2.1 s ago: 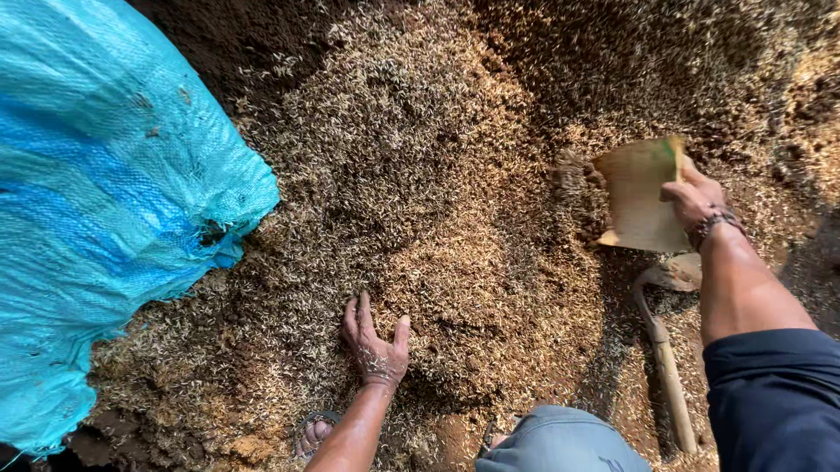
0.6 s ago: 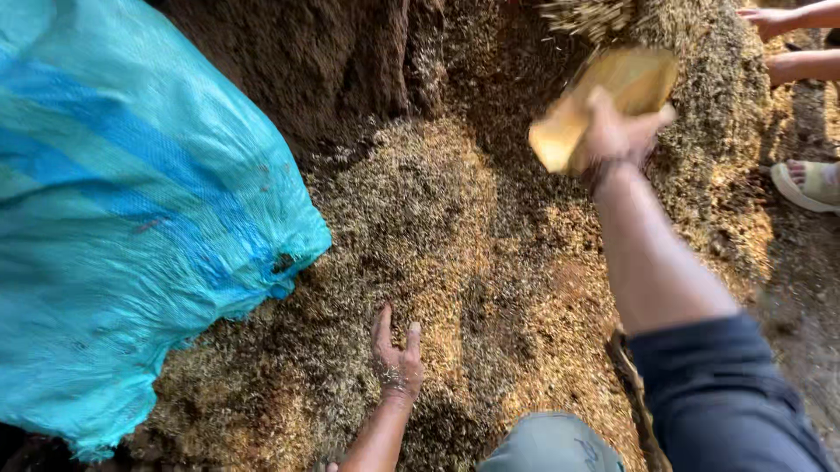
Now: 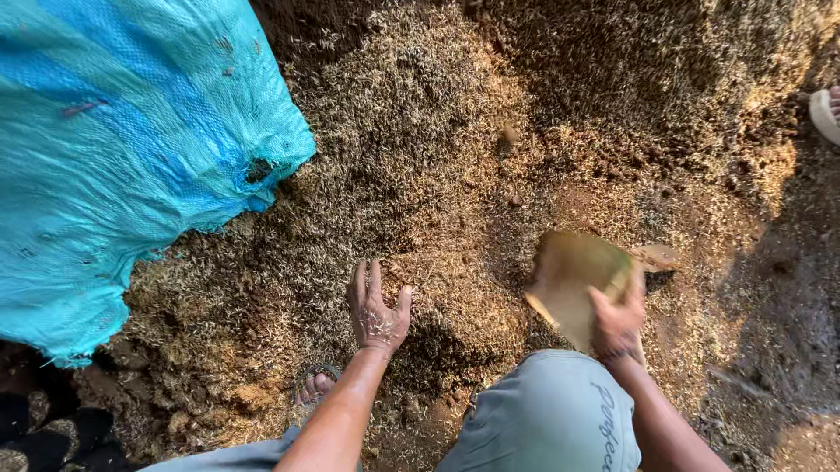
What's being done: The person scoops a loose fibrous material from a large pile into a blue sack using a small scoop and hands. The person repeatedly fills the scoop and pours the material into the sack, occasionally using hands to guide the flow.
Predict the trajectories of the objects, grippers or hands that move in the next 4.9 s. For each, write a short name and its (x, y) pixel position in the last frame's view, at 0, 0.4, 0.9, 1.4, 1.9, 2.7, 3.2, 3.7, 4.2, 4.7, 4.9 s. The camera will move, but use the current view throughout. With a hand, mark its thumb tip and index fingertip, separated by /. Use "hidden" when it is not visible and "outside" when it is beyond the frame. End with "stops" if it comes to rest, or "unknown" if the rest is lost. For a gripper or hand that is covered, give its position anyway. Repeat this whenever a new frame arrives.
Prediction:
cut plastic scoop, cream and pale blue: (577, 286) (544, 323) (474, 276) (642, 40) (613, 213) (654, 237) (416, 184) (466, 214) (346, 198) (417, 287) (391, 394)
left hand: (406, 287)/(370, 259) (404, 281)/(376, 254) (421, 268)/(404, 249) (469, 221)/(428, 167) (411, 318)/(393, 336) (441, 191)/(411, 170) (280, 138)/(392, 178) (265, 157)/(367, 186) (316, 165)/(328, 145) (327, 233)/(287, 178) (354, 219)/(316, 173)
right hand: (589, 289)/(630, 260) (553, 335)/(586, 318) (477, 296)/(479, 282) (720, 18)/(647, 7) (578, 223)/(631, 208) (644, 259)/(727, 176) (422, 210)/(456, 150) (475, 240)/(488, 135) (379, 271)/(385, 154) (413, 265)/(443, 225) (370, 398)/(383, 333)

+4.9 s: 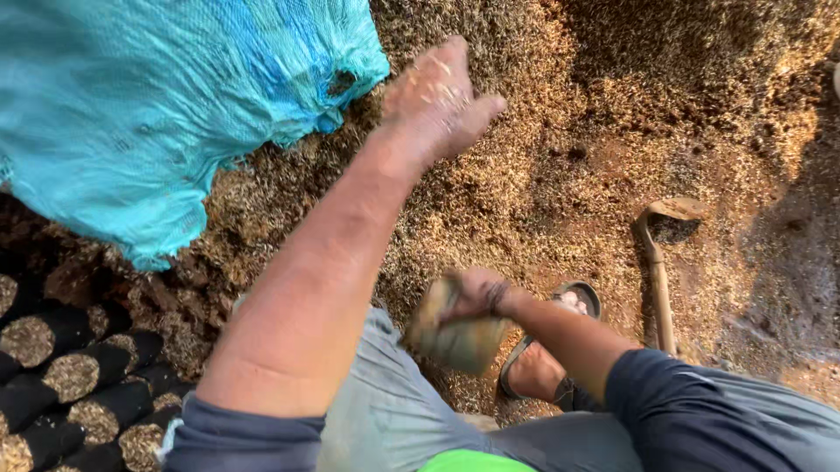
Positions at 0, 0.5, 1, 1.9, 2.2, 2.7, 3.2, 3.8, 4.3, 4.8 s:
cut plastic scoop, cream and pale blue: (457, 328) (503, 173) (535, 196) (446, 134) (449, 124) (453, 127) (419, 111) (425, 126) (432, 121) (486, 73)
left hand: (497, 110)/(457, 74) (491, 125)/(459, 101) (512, 142)/(482, 104) (420, 145)/(397, 109) (423, 136)/(405, 120) (431, 129)/(400, 106) (401, 110)/(383, 91) (411, 120)/(393, 113) (417, 99)/(407, 102) (427, 30)/(449, 46)
right hand: (439, 328)/(445, 275) (487, 181)/(508, 172) (520, 184)/(557, 173) (599, 143)/(615, 125) (565, 169)/(580, 168) (536, 142)/(536, 157) (420, 53)/(437, 2) (477, 42)/(502, 5) (515, 70)/(510, 28) (564, 58)/(539, 2)

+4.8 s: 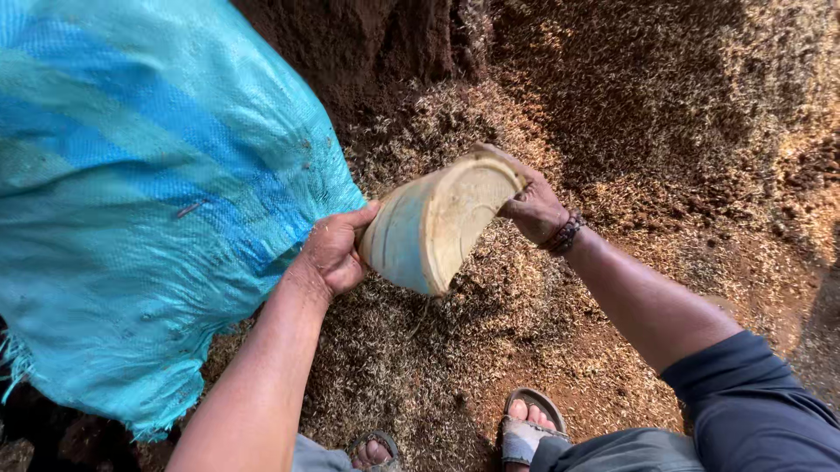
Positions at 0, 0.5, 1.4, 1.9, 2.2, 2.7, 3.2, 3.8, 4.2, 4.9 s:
cut plastic scoop, cream and pale blue: (436, 226) (432, 218) (488, 200) (638, 281) (590, 329) (528, 287) (622, 145) (544, 195) (564, 212) (474, 112)
left hand: (370, 204)/(398, 206) (374, 203)/(395, 201) (422, 237)/(402, 236) (440, 280)/(408, 254) (434, 255)/(411, 227) (490, 248)/(467, 232) (459, 278)/(432, 258) (449, 322)/(404, 305) (451, 319)/(402, 304) (444, 324)/(408, 303)
right hand: (505, 207)/(480, 148) (466, 231)/(493, 142) (508, 232)/(486, 185) (654, 282)/(698, 248) (606, 338)/(628, 318) (530, 297)/(523, 289) (637, 131)/(630, 143) (553, 198)/(571, 180) (557, 235)/(582, 199) (488, 127)/(493, 79)

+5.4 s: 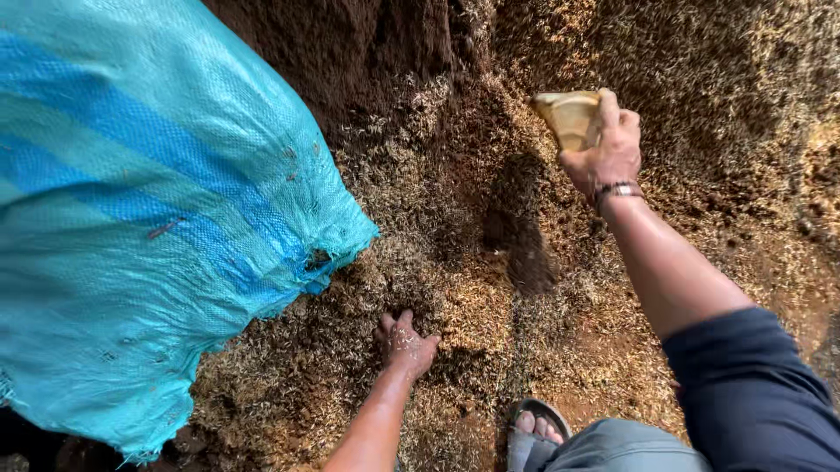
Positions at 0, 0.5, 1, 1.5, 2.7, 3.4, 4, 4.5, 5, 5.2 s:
cut plastic scoop, cream and pale blue: (572, 121) (551, 249) (546, 305) (475, 260) (525, 339) (647, 142) (686, 262) (545, 271) (558, 289) (700, 242)
left hand: (437, 342)/(406, 315) (430, 341)/(404, 311) (431, 335)/(405, 312) (421, 341)/(394, 330) (485, 301)/(457, 280) (445, 361)/(392, 341) (471, 351)/(414, 310) (464, 348)/(409, 303) (465, 344)/(410, 300) (465, 348)/(416, 301)
right hand: (565, 144)/(586, 98) (584, 247)/(586, 234) (541, 322)/(554, 294) (493, 265)/(505, 225) (537, 324)/(522, 316) (623, 158)/(701, 142) (666, 275)/(720, 250) (556, 279)/(580, 251) (573, 301)/(608, 265) (688, 255)/(734, 233)

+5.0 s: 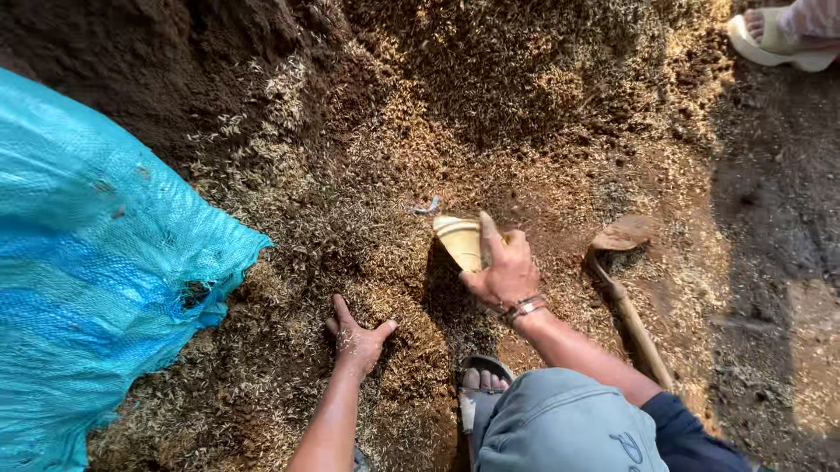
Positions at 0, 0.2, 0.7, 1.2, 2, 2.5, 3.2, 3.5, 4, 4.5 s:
cut plastic scoop, cream and pale blue: (462, 241) (580, 157) (507, 244) (450, 264) (458, 1) (379, 249) (368, 259) (242, 177) (315, 103) (433, 201)
left hand: (394, 320)/(329, 293) (393, 324)/(335, 292) (390, 326)/(334, 298) (381, 299)/(331, 285) (373, 314)/(326, 300) (365, 330)/(303, 315) (367, 333)/(321, 311) (365, 336)/(318, 312) (368, 335)/(323, 313) (361, 329)/(325, 314)
right hand: (480, 249)/(500, 204) (573, 172)/(605, 140) (512, 268)/(550, 221) (451, 277)/(456, 248) outside/(497, 3) (403, 267)/(393, 223) (382, 249)/(350, 219) (290, 193)/(240, 161) (338, 123)/(321, 80) (443, 192)/(451, 176)

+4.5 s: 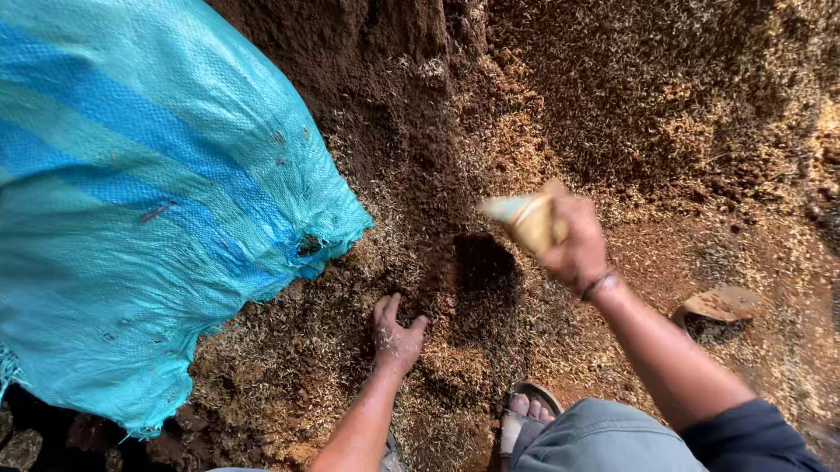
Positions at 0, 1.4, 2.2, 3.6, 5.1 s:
cut plastic scoop, cream and pale blue: (525, 220) (520, 278) (515, 300) (499, 298) (417, 230)
left hand: (422, 320)/(393, 298) (375, 306)/(350, 306) (281, 238)/(257, 229) (430, 287)/(386, 263) (394, 289)/(363, 280)
right hand: (537, 214)/(548, 202) (528, 288)/(551, 246) (525, 323)/(553, 274) (497, 317)/(519, 265) (449, 249)/(415, 208)

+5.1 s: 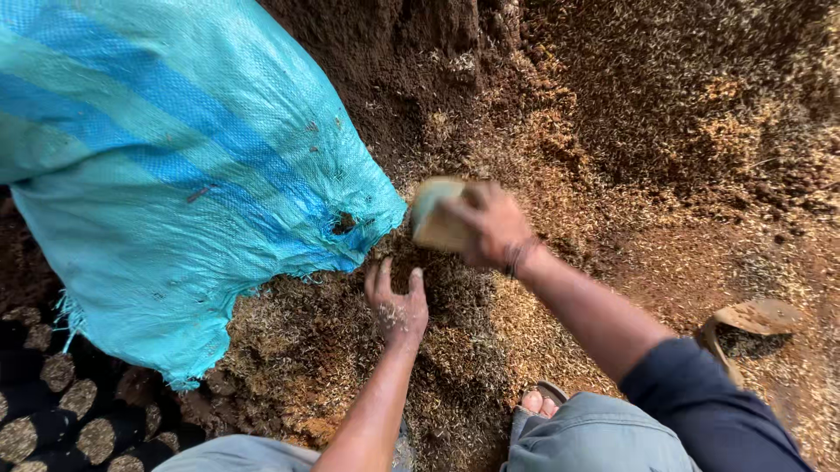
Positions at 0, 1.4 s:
cut plastic scoop, cream and pale blue: (444, 216) (604, 209)
left hand: (416, 273)/(387, 263) (422, 256)/(394, 238)
right hand: (474, 238)/(444, 194) (610, 159)/(604, 156)

